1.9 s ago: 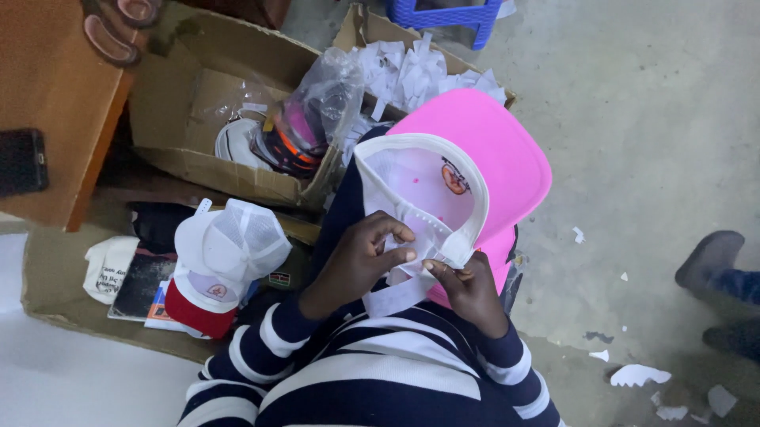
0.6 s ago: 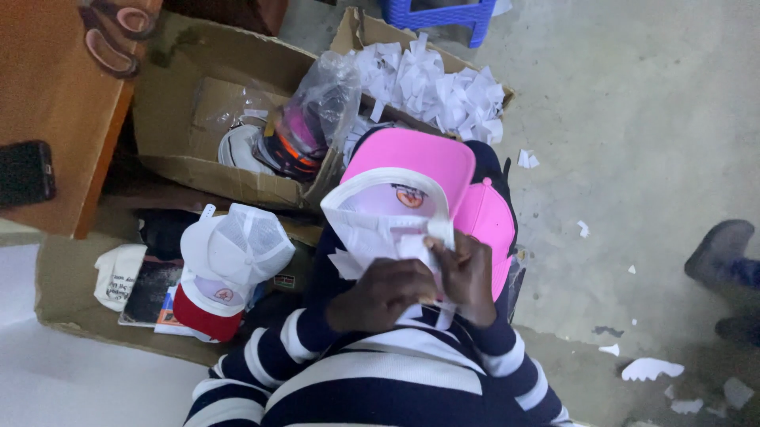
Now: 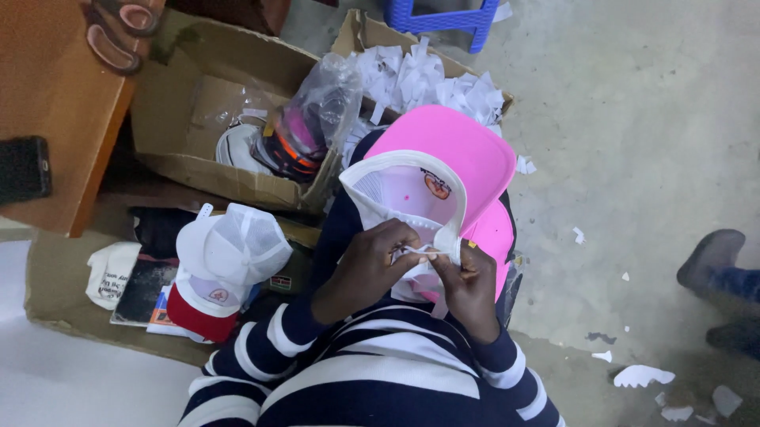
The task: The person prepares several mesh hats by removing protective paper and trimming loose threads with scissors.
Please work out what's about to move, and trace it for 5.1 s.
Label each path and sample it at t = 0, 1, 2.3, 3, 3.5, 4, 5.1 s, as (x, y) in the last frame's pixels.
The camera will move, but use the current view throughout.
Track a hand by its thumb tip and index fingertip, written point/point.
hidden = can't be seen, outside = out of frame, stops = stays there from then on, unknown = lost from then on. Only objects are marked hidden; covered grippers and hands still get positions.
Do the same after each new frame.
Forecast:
pink and white mesh cap: (425, 196) (418, 213) (399, 174) (527, 140) (486, 189) (398, 228) (415, 265)
small thread snips: hidden hidden (380, 250) (357, 237) (340, 227) (364, 250) hidden
white backing paper: (416, 255) (441, 272) hidden hidden hidden hidden hidden
left hand: (425, 256)/(419, 246) (432, 274)/(420, 275) (398, 230)/(402, 211) (395, 281)/(397, 267) (386, 220)/(383, 230) (405, 253)/(395, 261) (410, 248)/(411, 243)
right hand: (430, 250)/(430, 258) (440, 232)/(442, 250) (429, 221)/(418, 202) (462, 225)/(461, 198) (408, 243)/(365, 244) (403, 262)/(424, 222) (420, 244)/(422, 205)

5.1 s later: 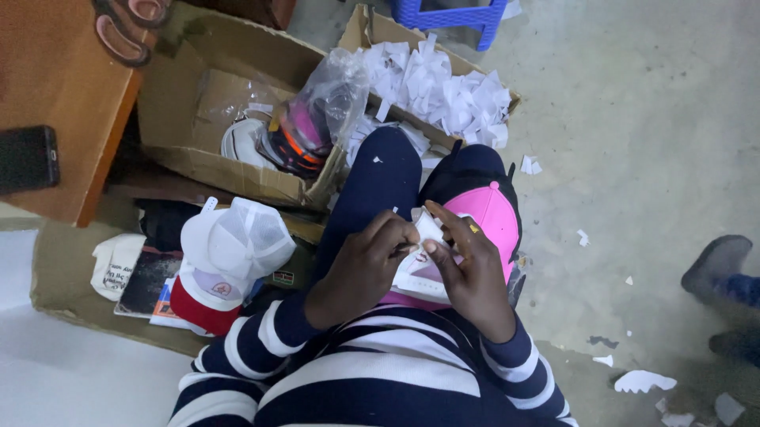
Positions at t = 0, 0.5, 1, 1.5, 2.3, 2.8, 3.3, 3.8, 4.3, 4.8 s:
pink and white mesh cap: (422, 263) (426, 268) (435, 279) (429, 277) (438, 277) (438, 271) (440, 277) (440, 278) (443, 250) (446, 244)
small thread snips: hidden (398, 266) (393, 287) (389, 308) hidden hidden hidden hidden hidden hidden
left hand: (417, 247)/(418, 242) (415, 258)/(415, 262) (400, 257)/(402, 264) (402, 287)/(415, 279) (409, 267)/(411, 260) (393, 274)/(410, 258) (416, 252)/(410, 257) (420, 275)/(412, 266) (398, 269)/(404, 250) (367, 318)/(404, 268)
right hand: (426, 242)/(429, 203) (426, 262)/(417, 225) (418, 256)/(396, 243) (418, 252)/(410, 258) (435, 244)/(424, 248) (462, 238)/(449, 239) (453, 249)/(443, 253) (448, 248)/(438, 253) (497, 247)/(487, 237) (501, 248)/(518, 221)

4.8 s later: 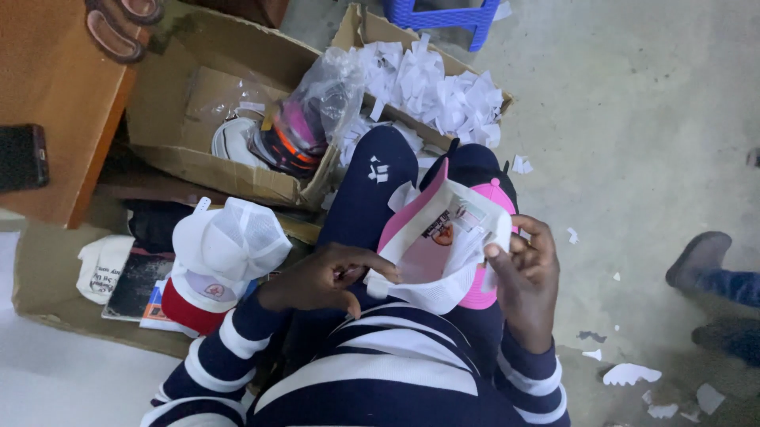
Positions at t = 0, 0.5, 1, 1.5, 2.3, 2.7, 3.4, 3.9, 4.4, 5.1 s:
pink and white mesh cap: (439, 243) (402, 249) (392, 270) (391, 269) (386, 272) (384, 267) (382, 269) (298, 275) (216, 297) (216, 297)
small thread snips: hidden hidden hidden (381, 305) hidden hidden hidden (224, 330) hidden hidden
left hand: (362, 319)/(398, 267) (357, 257)/(374, 234) (383, 302)/(401, 276) (388, 303)/(391, 288) (398, 314)/(391, 313) (385, 312)/(382, 313) (383, 305)/(385, 309) (246, 329)/(258, 321) (359, 236)/(363, 235) (443, 203)/(413, 187)
right hand: (493, 247)/(510, 219) (488, 303)/(467, 285) (417, 305)/(425, 314) (410, 309)/(404, 286) (404, 334)/(416, 335) (394, 314)/(395, 323) (402, 318)/(401, 324) (476, 257)/(476, 224) (529, 224)/(538, 224) (500, 264)/(478, 238)

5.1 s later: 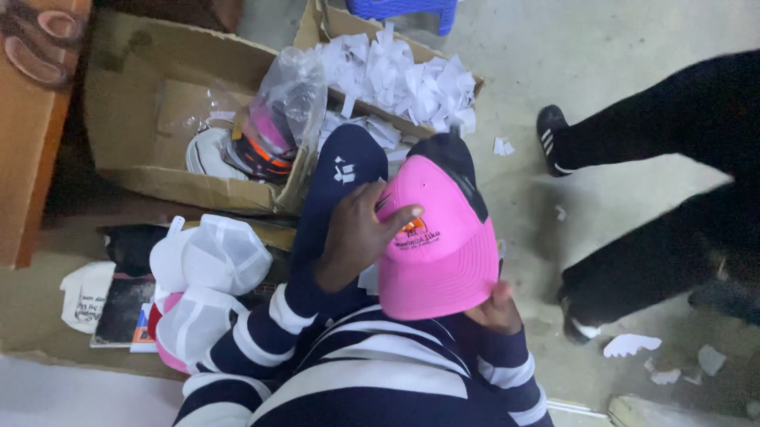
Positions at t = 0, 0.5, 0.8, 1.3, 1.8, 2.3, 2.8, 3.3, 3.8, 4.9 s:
pink and black mesh cap: (437, 231) (447, 267) (461, 272) (442, 225) (474, 236) (435, 254) (438, 252) (427, 254) (428, 256) (423, 258)
small thread snips: hidden (408, 297) (384, 298) (411, 306) (435, 314) (421, 275) (423, 273) (420, 279) (420, 281) (415, 288)
left hand: (420, 212)/(391, 196) (447, 301)/(458, 294) (406, 285)/(425, 251) (417, 275)/(419, 209) (445, 308)/(463, 269) (405, 278)/(428, 264) (403, 279)/(423, 263) (401, 284)/(423, 277) (401, 286)/(419, 270) (390, 292)/(410, 277)
right hand: (485, 266)/(462, 241) (500, 322)/(474, 256) (459, 377)/(463, 251) (384, 312)/(395, 277) (495, 238)/(480, 216) (470, 255)/(452, 284) (471, 257)/(457, 294) (465, 258)/(453, 295) (463, 259)/(448, 296) (458, 269)/(448, 305)

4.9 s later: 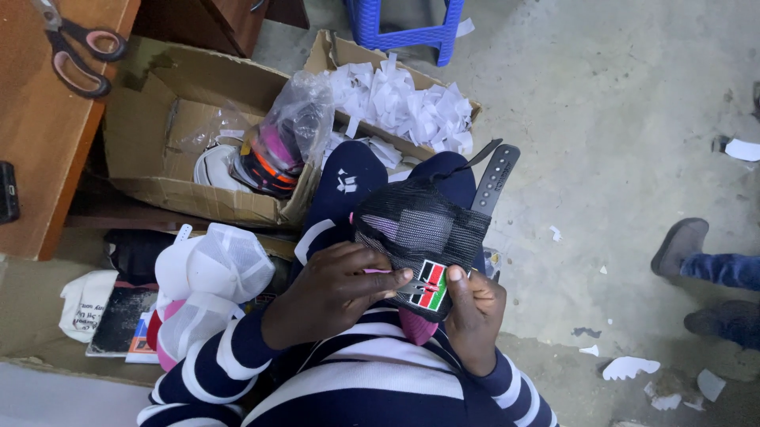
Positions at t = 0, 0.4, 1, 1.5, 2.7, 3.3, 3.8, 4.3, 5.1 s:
pink and black mesh cap: (422, 246) (423, 245) (424, 244) (420, 244) (422, 240) (419, 239) (391, 242) (384, 263) (428, 220)
small thread snips: (414, 287) (417, 288) (419, 287) (415, 289) (421, 287) (422, 285) hidden hidden (402, 244)
left hand: (391, 292)/(409, 275) (391, 294)/(412, 277) (397, 297)/(414, 278) (390, 289)/(409, 276) (387, 288)/(417, 280) (389, 286)/(416, 279) (401, 312)/(425, 304) (378, 240)/(394, 226) (415, 250)/(428, 241)
right hand: (455, 269)/(446, 305) (456, 271)/(449, 310) (455, 270)/(446, 308) (452, 273)/(444, 311) (456, 269)/(447, 302) (457, 268)/(441, 299) (424, 278)/(429, 304) (416, 255)/(408, 253) (422, 275)/(419, 275)

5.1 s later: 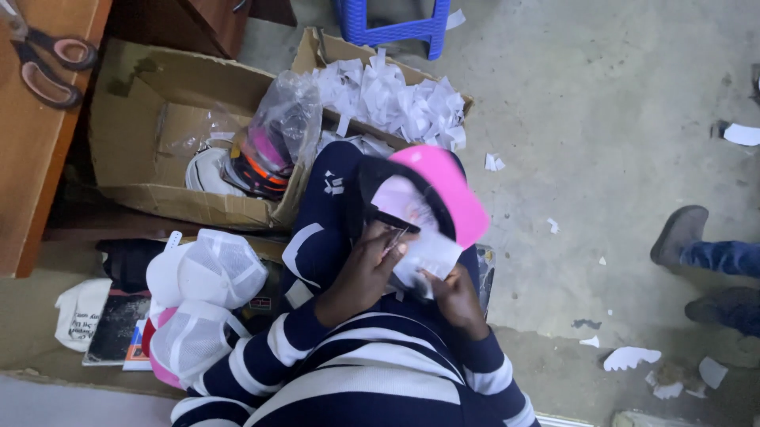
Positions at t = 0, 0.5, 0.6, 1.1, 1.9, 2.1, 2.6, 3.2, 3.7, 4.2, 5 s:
pink and black mesh cap: (418, 213) (400, 221) (394, 222) (391, 221) (426, 211) (421, 214) (397, 222) (396, 218) (391, 218) (409, 215) (425, 204)
white backing paper: (427, 259) (420, 259) (421, 266) (419, 273) (426, 270) (427, 274) (413, 283) (422, 276) (415, 280) (415, 296) (406, 321)
left hand: (406, 245)/(419, 235) (403, 263)/(427, 247) (413, 252)/(431, 235) (413, 255)/(416, 255) (418, 254)/(428, 247) (419, 260)/(418, 250) (406, 268)/(393, 266) (415, 283)/(406, 290) (408, 280)/(409, 278) (408, 319)/(397, 313) (419, 272)/(418, 265)
right hand: (415, 269)/(413, 269) (421, 263)/(418, 262) (416, 265)/(414, 264) (414, 259)/(417, 274) (425, 254)/(433, 263) (427, 260)/(430, 253) (406, 261)/(408, 269) (414, 254)/(414, 265) (413, 252)/(415, 266) (441, 242)/(433, 247) (451, 239)/(444, 229)

